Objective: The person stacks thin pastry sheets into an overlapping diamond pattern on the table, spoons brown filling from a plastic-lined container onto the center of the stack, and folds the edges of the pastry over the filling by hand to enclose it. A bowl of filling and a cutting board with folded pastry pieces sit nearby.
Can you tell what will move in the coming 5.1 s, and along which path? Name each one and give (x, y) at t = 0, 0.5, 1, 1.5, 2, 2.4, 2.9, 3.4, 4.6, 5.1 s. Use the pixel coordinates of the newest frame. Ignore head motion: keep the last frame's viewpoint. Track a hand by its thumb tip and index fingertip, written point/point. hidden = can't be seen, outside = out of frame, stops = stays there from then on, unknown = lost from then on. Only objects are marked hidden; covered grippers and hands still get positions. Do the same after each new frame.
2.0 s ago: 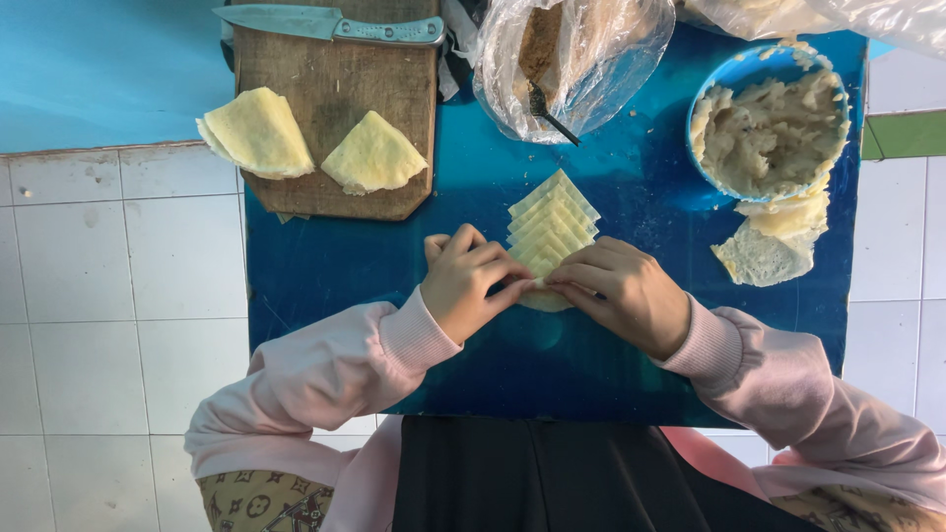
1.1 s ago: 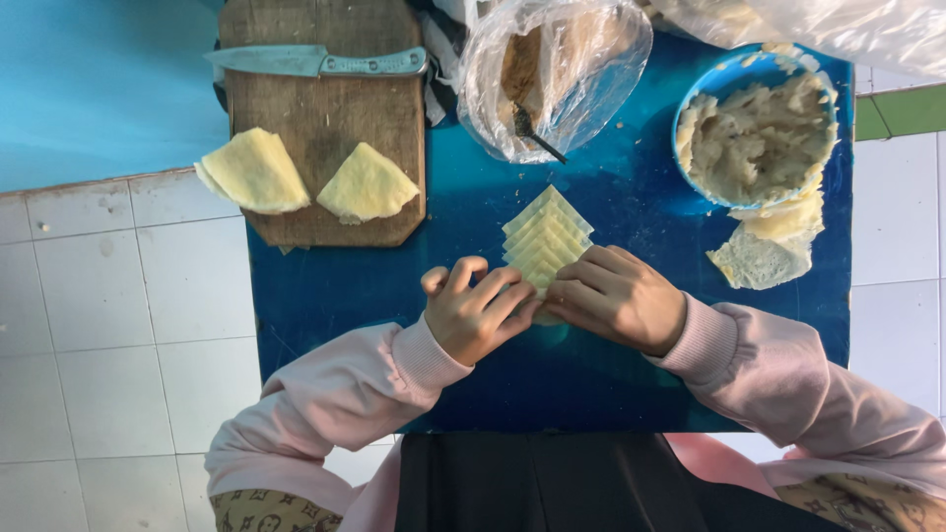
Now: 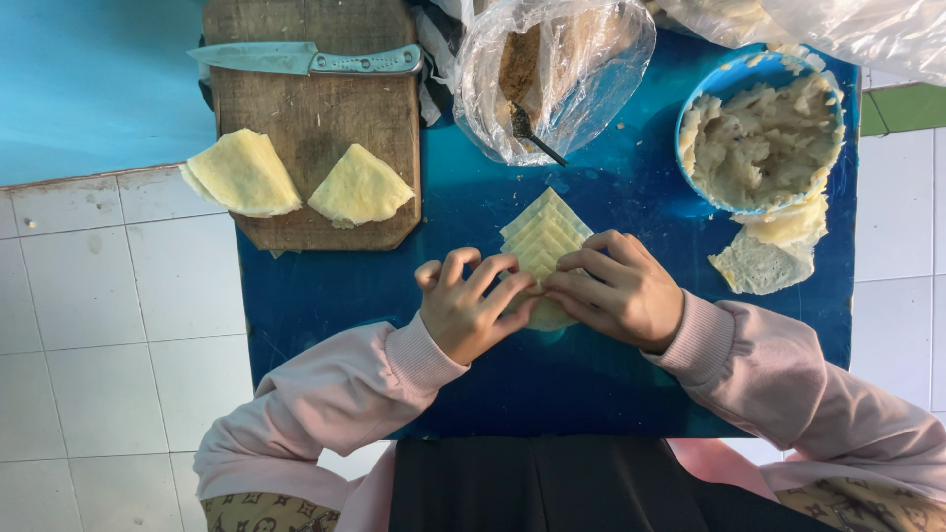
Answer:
small black spoon: (535, 139) (535, 139) (535, 139) (535, 139) (535, 139) (535, 139) (535, 64) (536, 33) (594, 235) (567, 294)
thin pastry wrapper: (540, 287) (534, 261) (606, 219) outside hidden hidden hidden hidden hidden hidden
left hand: (532, 296)/(523, 279) (526, 295)/(518, 259) (510, 316)/(513, 292) (493, 296)/(501, 287) (503, 296)/(498, 293) (504, 302)/(513, 291) (507, 306)/(528, 293) (506, 298)/(514, 295) (514, 304)/(507, 299) (516, 300)/(504, 294)
right hand: (558, 300)/(548, 279) (550, 279)/(543, 252) (630, 239)/(634, 221) outside outside (533, 161)/(557, 116) (569, 96)/(547, 44) (564, 84)/(550, 48) (638, 248)/(620, 234) (603, 311)/(593, 294)

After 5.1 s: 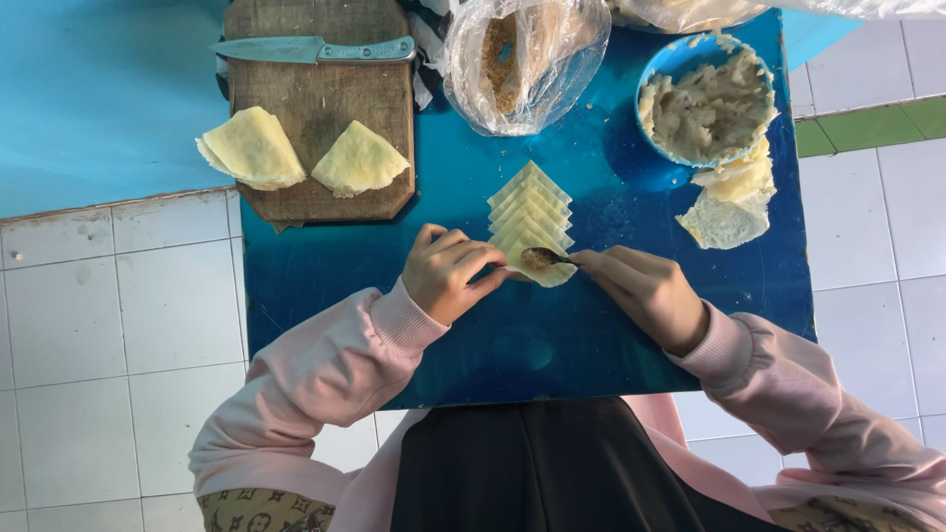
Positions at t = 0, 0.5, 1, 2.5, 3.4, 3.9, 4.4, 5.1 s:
small black spoon: (556, 259) (549, 264) (551, 260) (561, 138) (513, 101) stops
left hand: (509, 272)/(497, 264) (512, 272)/(496, 265) (512, 272)/(496, 265) (511, 278)/(503, 267) (520, 275)/(525, 253) (513, 277)/(520, 265) (520, 287)/(525, 270) (520, 295)/(522, 272)
right hand: (590, 276)/(579, 258) (598, 297)/(569, 259) (596, 280)/(574, 253) (602, 148)/(590, 139) (586, 284)/(577, 260) (592, 283)/(570, 263) (558, 286)/(541, 264) (569, 292)/(542, 273)

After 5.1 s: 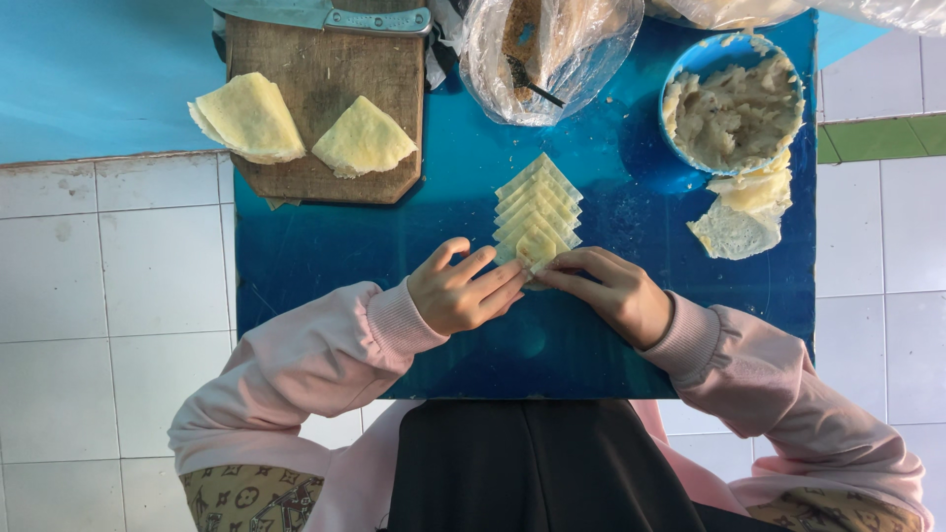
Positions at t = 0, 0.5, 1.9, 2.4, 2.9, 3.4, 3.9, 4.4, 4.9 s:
left hand: (519, 292)/(523, 269) (514, 290)/(526, 269) (517, 271)/(518, 262) (512, 278)/(515, 266) (514, 270)/(506, 262) (514, 267)/(495, 262) (509, 268)/(508, 260) (508, 265)/(508, 257) (515, 260)/(496, 251)
right hand: (570, 293)/(545, 272) (575, 297)/(543, 272) (564, 283)/(544, 265) (551, 282)/(545, 265) (547, 265)/(542, 257) (543, 260)/(547, 244) (547, 261)/(549, 247) (559, 274)/(543, 255) (543, 254)/(553, 248)

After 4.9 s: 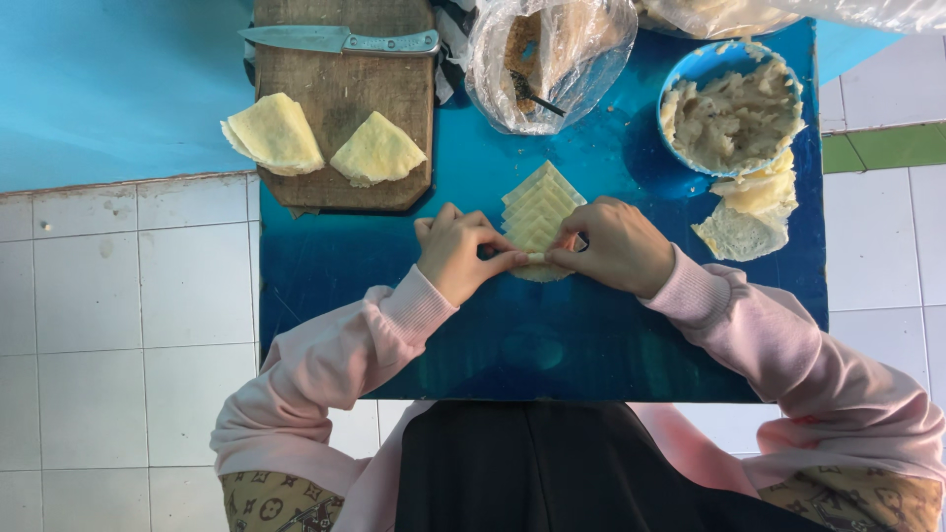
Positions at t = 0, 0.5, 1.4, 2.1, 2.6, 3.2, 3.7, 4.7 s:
thin pastry wrapper: (537, 257) (533, 256) (536, 248) (536, 244) (538, 239) (536, 238) (534, 233) outside
left hand: (526, 265)/(507, 257) (523, 260)/(511, 247) (528, 256)/(507, 246) (531, 251)/(523, 244) (523, 244)/(528, 231) (529, 242)/(524, 228) (526, 235)/(520, 226) (528, 240)/(540, 214)
right hand: (553, 258)/(563, 253) (563, 262)/(549, 251) (550, 248)/(549, 240) (563, 261)/(544, 239) (555, 247)/(545, 229) (552, 251)/(542, 227) (552, 248)/(541, 230) outside

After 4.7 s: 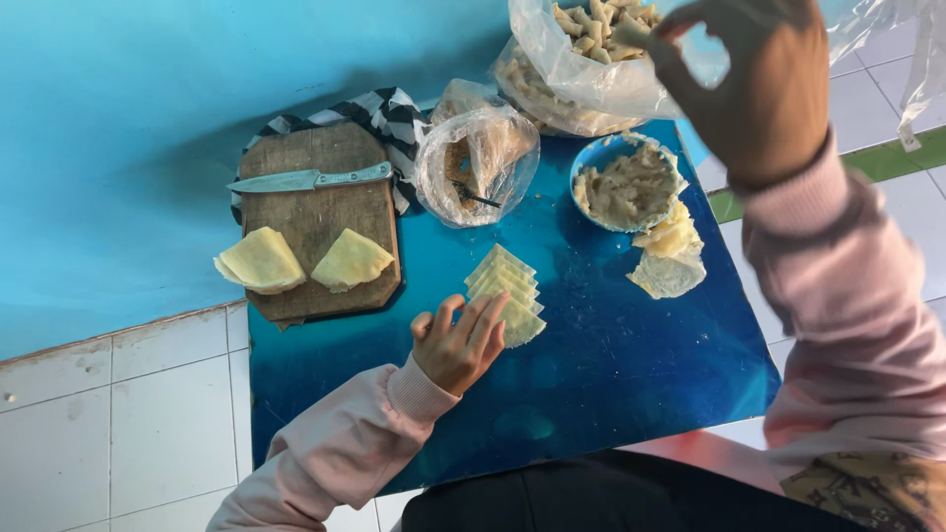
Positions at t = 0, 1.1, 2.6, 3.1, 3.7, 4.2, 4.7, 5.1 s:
left hand: (498, 315)/(504, 289) (479, 338)/(481, 323) (477, 339)/(488, 333) stops
right hand: (661, 53)/(676, 49) (512, 205)/(523, 185) (625, 253)/(623, 230) (632, 252)/(636, 234) (608, 278)/(621, 242) (529, 356)/(502, 300) (538, 350)/(510, 305) (549, 341)/(535, 302)

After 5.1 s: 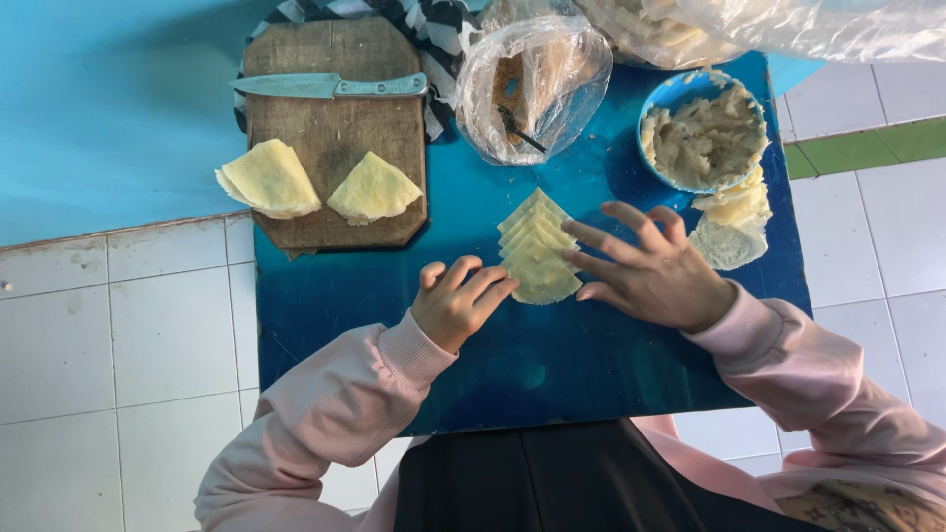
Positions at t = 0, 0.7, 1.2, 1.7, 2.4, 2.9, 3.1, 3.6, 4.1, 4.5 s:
small black spoon: (519, 133) (521, 106) (518, 95) (538, 96) (556, 118) (570, 271) (561, 274) (556, 280) (553, 280) (571, 283)
right hand: (576, 296)/(569, 254) (541, 131)/(538, 110) (532, 109)/(528, 100) (559, 98)/(557, 87) (584, 122)/(579, 112) (602, 280)/(592, 266) (593, 288)/(582, 271) (603, 309)/(578, 276) (600, 302)/(574, 277) (604, 294)/(594, 281)

